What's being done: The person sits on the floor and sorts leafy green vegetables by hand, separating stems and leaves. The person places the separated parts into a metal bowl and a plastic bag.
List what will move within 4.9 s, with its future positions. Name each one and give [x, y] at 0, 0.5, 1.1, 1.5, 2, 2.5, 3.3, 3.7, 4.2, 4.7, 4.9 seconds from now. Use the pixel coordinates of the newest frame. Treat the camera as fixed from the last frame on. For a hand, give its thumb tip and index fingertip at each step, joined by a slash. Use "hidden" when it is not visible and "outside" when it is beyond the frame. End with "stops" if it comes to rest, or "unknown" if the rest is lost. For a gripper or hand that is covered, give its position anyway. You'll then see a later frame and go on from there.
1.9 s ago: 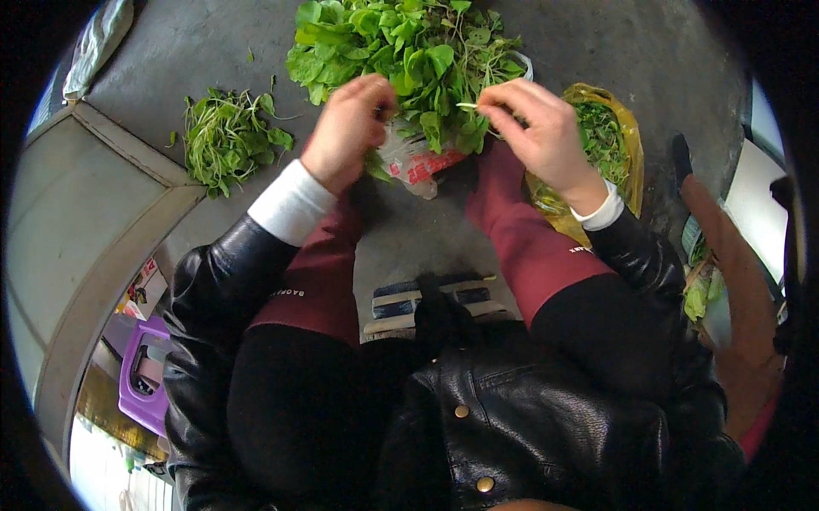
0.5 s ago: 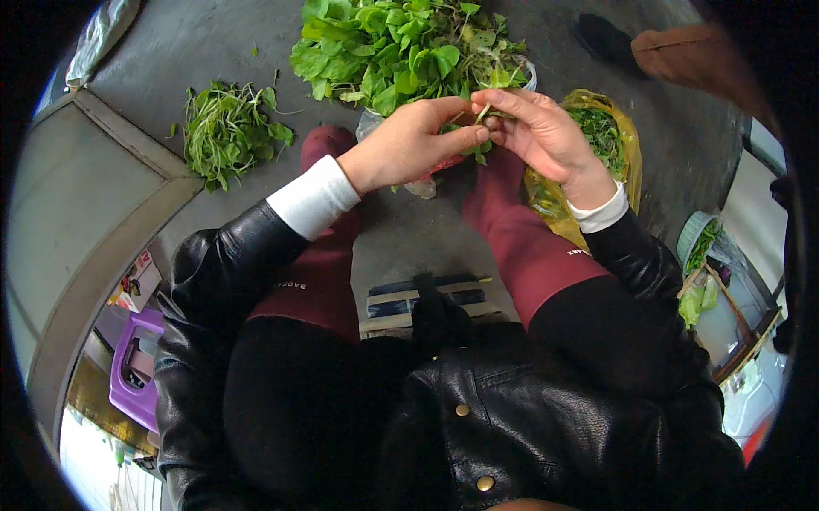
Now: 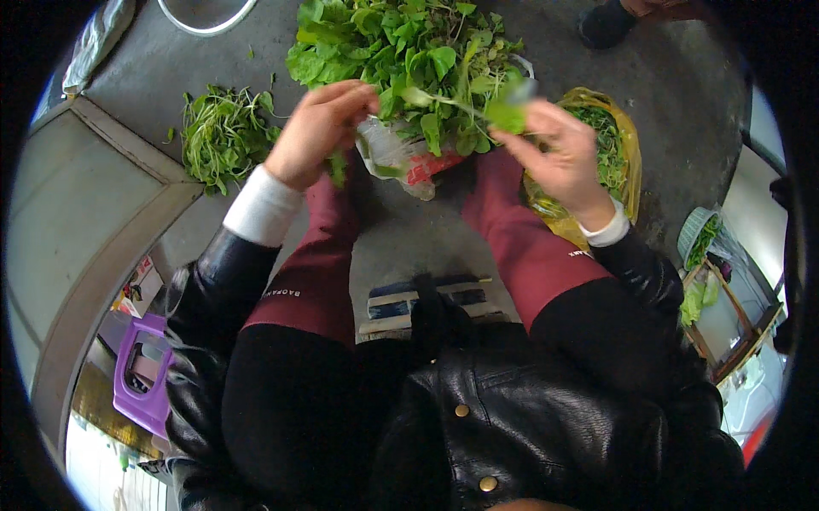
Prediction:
bunch of trimmed greens: [224, 134] [224, 134] [224, 134] [224, 134] [227, 136] [178, 62] [234, 50] stops
leafy green sprig: [490, 114] [618, 164] hidden hidden hidden hidden hidden hidden hidden hidden hidden
left hand: [370, 95]/[375, 113] [209, 116]/[220, 123] [191, 76]/[161, 85] [269, 115]/[215, 99] [238, 135]/[221, 119] [190, 51]/[166, 38] [213, 96]/[202, 90] [246, 25]/outside [253, 52]/[250, 25] [215, 97]/[197, 96] [240, 95]/[230, 91]
right hand: [503, 134]/[505, 118] [617, 178]/[623, 181] [619, 203]/[620, 177] [719, 215]/[724, 176] [709, 268]/[721, 213] [658, 279]/[658, 233] [643, 258]/[631, 221] [623, 257]/[610, 221] [622, 261]/[607, 225] [612, 254]/[595, 219] [612, 253]/[594, 220]

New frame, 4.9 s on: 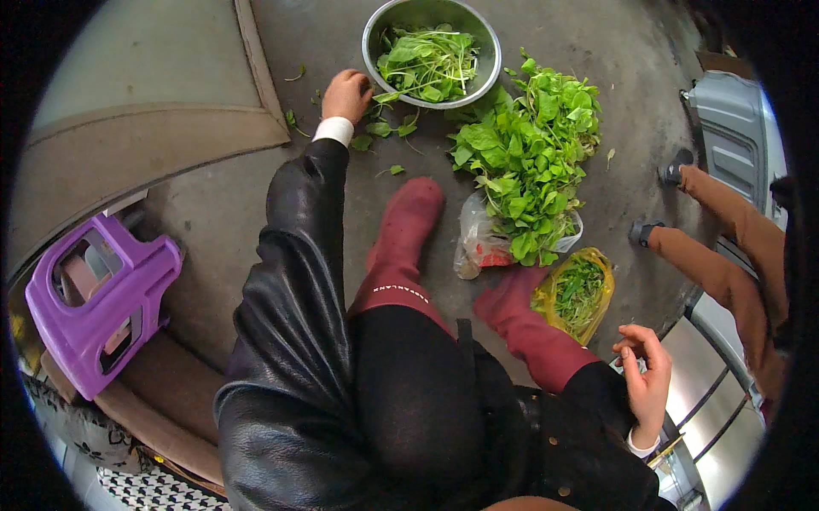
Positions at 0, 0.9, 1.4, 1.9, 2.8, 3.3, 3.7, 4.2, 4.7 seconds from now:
left hand: [369, 90]/[363, 78] [403, 142]/[410, 132] [429, 67]/[441, 41] [334, 120]/[314, 108] [342, 116]/[338, 101] [318, 96]/[314, 84] [385, 171]/[374, 141] [388, 155]/[393, 146] [368, 95]/[363, 91]
right hand: [626, 348]/[623, 332] [619, 356]/[617, 338] [617, 358]/[615, 343] [619, 357]/[617, 344] [622, 360]/[620, 347] [625, 356]/[623, 343] [624, 358]/[622, 345] stops

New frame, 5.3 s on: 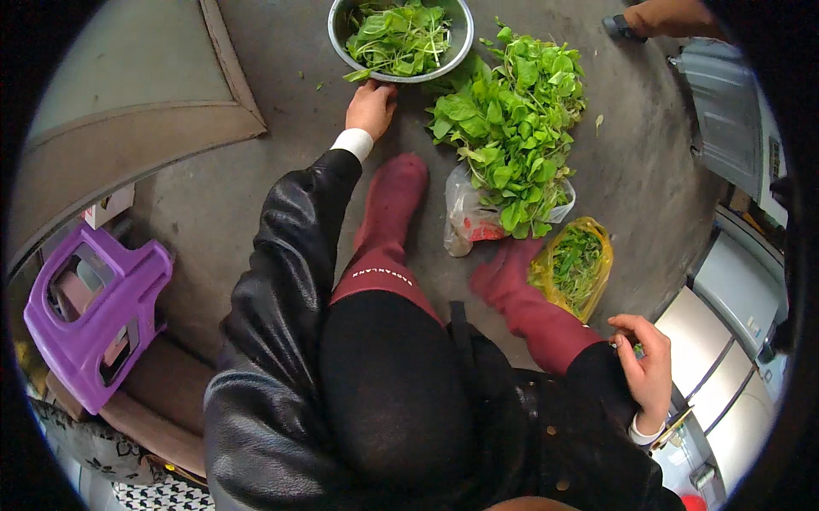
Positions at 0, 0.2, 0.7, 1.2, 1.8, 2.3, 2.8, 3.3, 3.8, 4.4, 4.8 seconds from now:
metal bowl: [401, 32] [401, 32] [401, 32] [401, 32] [401, 32] [401, 32] [399, 30] [357, 86] [345, 90] [345, 91] [373, 94]
bunch of trimmed greens: [399, 38] [399, 38] [399, 38] [399, 38] [399, 38] [399, 38] [399, 38] [367, 93] [359, 97] [376, 102] [431, 112]
left hand: [391, 103]/[394, 93] [402, 108]/[406, 92] [365, 101]/[366, 87] [371, 104]/[370, 99] [355, 37]/[353, 28] [362, 110]/[358, 103] [401, 83]/[410, 65] [361, 147]/[372, 138] [330, 128]/[332, 112] [286, 124]/[287, 104] [373, 135]/[377, 118]
right hand: [621, 336]/[617, 323] [620, 338]/[617, 324] [621, 338]/[618, 324] [622, 339]/[618, 324] [623, 340]/[619, 326] [622, 339]/[618, 325] [621, 340]/[618, 326] [624, 352]/[620, 337] [620, 359]/[616, 345] [575, 205]/[573, 203] [518, 163]/[523, 169]

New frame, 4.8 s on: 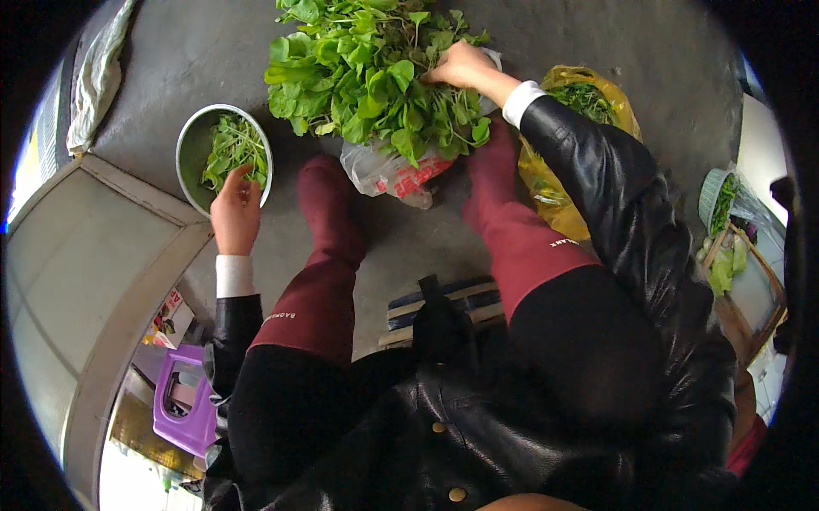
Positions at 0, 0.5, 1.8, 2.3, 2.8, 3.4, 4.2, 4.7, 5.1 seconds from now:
thin leafy sprig: hidden [470, 88] [426, 116] [453, 85] [591, 153] hidden hidden hidden hidden
small leafy sprig: hidden hidden hidden hidden hidden [408, 82] [420, 105] hidden hidden
left hand: [249, 188]/[243, 173] [323, 137]/[328, 119] [411, 127]/[419, 134] [391, 136]/[388, 144] [217, 188]/[209, 170] [280, 154]/[276, 129] [345, 124]/[347, 130] [215, 173]/[202, 157] [248, 158]/[236, 133]
right hand: [415, 75]/[435, 74] [475, 63]/[468, 68] [414, 105]/[403, 94] [446, 100]/[438, 89] [595, 160]/[604, 152] [395, 64]/[403, 58] [417, 115]/[419, 104] [559, 129]/[562, 119] [472, 70]/[476, 74]

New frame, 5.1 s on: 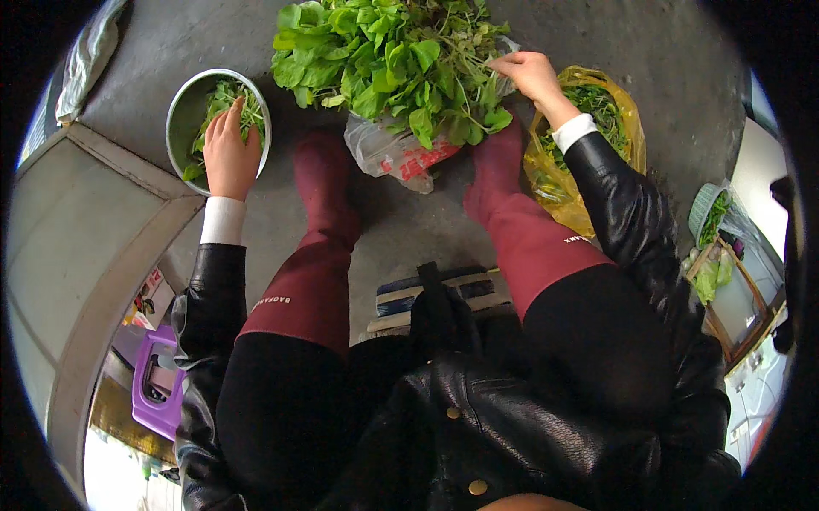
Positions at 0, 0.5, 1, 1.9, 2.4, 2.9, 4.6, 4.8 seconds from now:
broad-leaved sprig: [486, 74] [483, 78] [452, 80] [358, 105] [362, 103] [408, 116] [379, 132] [401, 117]
left hand: [245, 128]/[235, 101] [347, 80]/[358, 48] [396, 73]/[416, 61] [326, 52]/[333, 77] [297, 57]/[314, 68] [394, 87]/[415, 99] [339, 78]/[349, 95] [385, 100]/[387, 126]
right hand: [487, 60]/[489, 64] [510, 58]/[507, 55] [488, 60]/[469, 61] [464, 64]/[452, 53] [427, 95]/[416, 93] [450, 68]/[415, 77] [412, 114]/[411, 126] [414, 92]/[404, 81]

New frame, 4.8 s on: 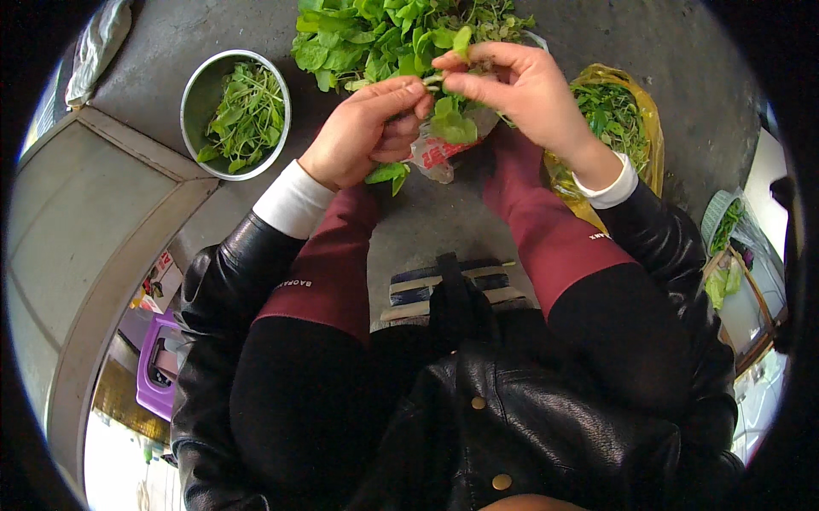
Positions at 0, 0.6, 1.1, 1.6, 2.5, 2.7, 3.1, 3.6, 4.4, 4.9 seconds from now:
broad-leaved sprig: [433, 102] [294, 92] [195, 157] hidden hidden hidden hidden hidden hidden hidden
long-stemmed leafy sprig: hidden hidden hidden hidden hidden [478, 48] [485, 34] [488, 56] [497, 54] [472, 86]
left hand: [417, 85]/[418, 110] [277, 81]/[284, 83] [234, 139]/[228, 112] [254, 131]/[228, 114] [340, 124]/[345, 99] [341, 124]/[347, 98] [339, 122]/[347, 95] [406, 58]/[419, 39] [371, 70]/[390, 74] [447, 80]/[441, 58]
right hand: [447, 79]/[436, 67] [558, 85]/[558, 80] [555, 113]/[555, 107] [489, 108]/[489, 106] [495, 49]/[497, 42] [483, 48]/[488, 39] [493, 38]/[494, 36] [501, 22]/[487, 29] [535, 23]/[508, 18] [483, 76]/[476, 70]

